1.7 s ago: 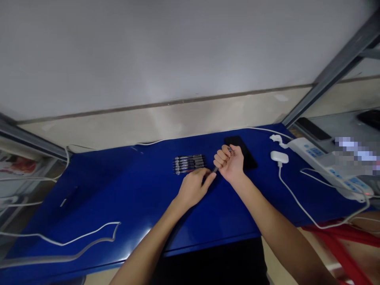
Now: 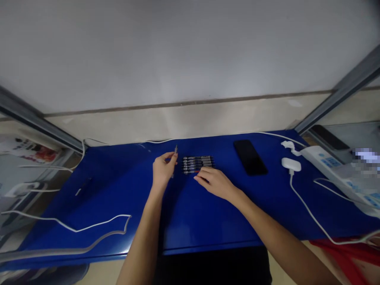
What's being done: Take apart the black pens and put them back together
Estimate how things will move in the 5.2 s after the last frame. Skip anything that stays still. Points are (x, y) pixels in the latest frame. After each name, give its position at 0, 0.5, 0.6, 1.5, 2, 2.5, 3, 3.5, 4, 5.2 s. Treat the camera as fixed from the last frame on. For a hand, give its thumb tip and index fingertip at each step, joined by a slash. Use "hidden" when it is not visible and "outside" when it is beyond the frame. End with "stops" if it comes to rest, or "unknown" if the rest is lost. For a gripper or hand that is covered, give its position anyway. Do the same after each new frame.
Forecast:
red-ink pen with grey grip: (175, 161) (159, 163) stops
red-ink pen with grey grip: (195, 172) (195, 172) (195, 172) (198, 173) (200, 166) (200, 166) (201, 164) (203, 163) (201, 162) (198, 162)
left hand: (177, 154)/(177, 154) (161, 158)/(160, 156) (161, 157)/(159, 156) (204, 175)/(202, 171) (199, 167)/(203, 162) (199, 165)/(201, 163) (200, 165)/(201, 166) (201, 165)/(201, 164) (199, 164)/(198, 165) (194, 159)/(189, 166)
right hand: (196, 178)/(199, 183) (203, 173)/(200, 172) (203, 174)/(200, 173) (205, 174)/(203, 174) (206, 168)/(201, 168) (208, 162)/(207, 169) (207, 164)/(204, 155) (206, 166)/(207, 148) (209, 162)/(206, 150) (208, 160)/(209, 166)

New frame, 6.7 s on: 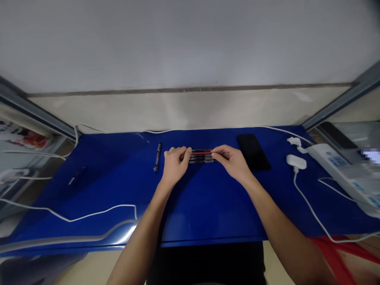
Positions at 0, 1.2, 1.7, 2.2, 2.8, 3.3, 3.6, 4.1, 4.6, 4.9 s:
left hand: (190, 149)/(185, 161) (194, 152)/(192, 159) (193, 152)/(191, 158) (192, 152)/(191, 157) (203, 159)/(203, 157) (200, 155)/(199, 157) (198, 154)/(198, 157) (205, 160)/(203, 156) (206, 160)/(206, 158) (204, 158)/(204, 160)
right hand: (213, 153)/(212, 156) (221, 153)/(221, 146) (220, 148)/(219, 146) (214, 152)/(213, 149) (214, 150)/(215, 164) (221, 146)/(219, 147) (221, 146)/(220, 146) (208, 155)/(208, 156) (208, 156)/(211, 160) (207, 157)/(209, 161)

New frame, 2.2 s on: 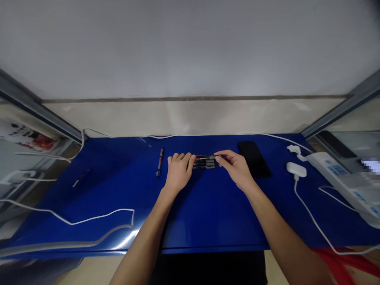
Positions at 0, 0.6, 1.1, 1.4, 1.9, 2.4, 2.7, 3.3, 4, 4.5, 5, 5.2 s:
red-ink pen with grey grip: (202, 158) (205, 161) (207, 158) (207, 157) (204, 163) (206, 163) (206, 163) (205, 163) (205, 163) (207, 167) (202, 163) (205, 158)
left hand: (194, 157)/(193, 163) (205, 165)/(205, 163) (202, 161)/(201, 163) (200, 160)/(200, 163) (206, 166)/(204, 162) (208, 166)/(208, 164) (206, 164)/(206, 165) (208, 165)/(208, 164) (209, 167)/(209, 163) (211, 169)/(211, 167) (201, 158)/(206, 159) (198, 155)/(201, 153)
right hand: (216, 158)/(214, 155) (215, 156)/(216, 170) (222, 153)/(220, 153) (223, 152)/(221, 153) (210, 161)/(209, 162) (209, 162)/(213, 166) (209, 163)/(211, 167) (211, 162)/(217, 175) (212, 161)/(213, 169) (213, 162)/(216, 172) (202, 170)/(199, 160) (208, 164)/(205, 159)

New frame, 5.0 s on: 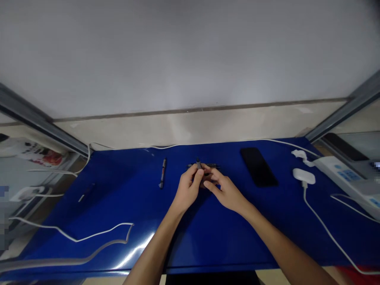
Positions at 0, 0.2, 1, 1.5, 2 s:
red-ink pen with grey grip: (204, 174) (207, 168) (229, 174) (240, 177) (238, 179)
left hand: (203, 169)/(208, 169) (200, 166)/(203, 163) (218, 178)/(219, 195) (205, 169)/(207, 171) (203, 172)/(203, 169)
right hand: (205, 181)/(201, 170) (211, 175)/(208, 169) (256, 153)/(232, 166) (254, 154)/(251, 169) (249, 158)/(250, 171)

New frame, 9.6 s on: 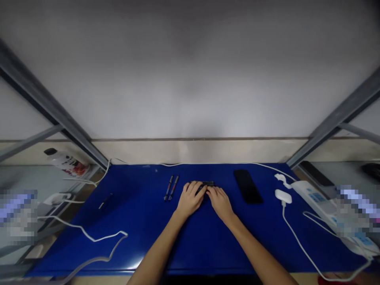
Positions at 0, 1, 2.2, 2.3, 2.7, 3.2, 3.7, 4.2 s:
left hand: (202, 193)/(207, 187) (200, 192)/(202, 188) (200, 190)/(202, 187) (200, 190)/(203, 187) (203, 193)/(204, 190) (206, 196)/(204, 195) stops

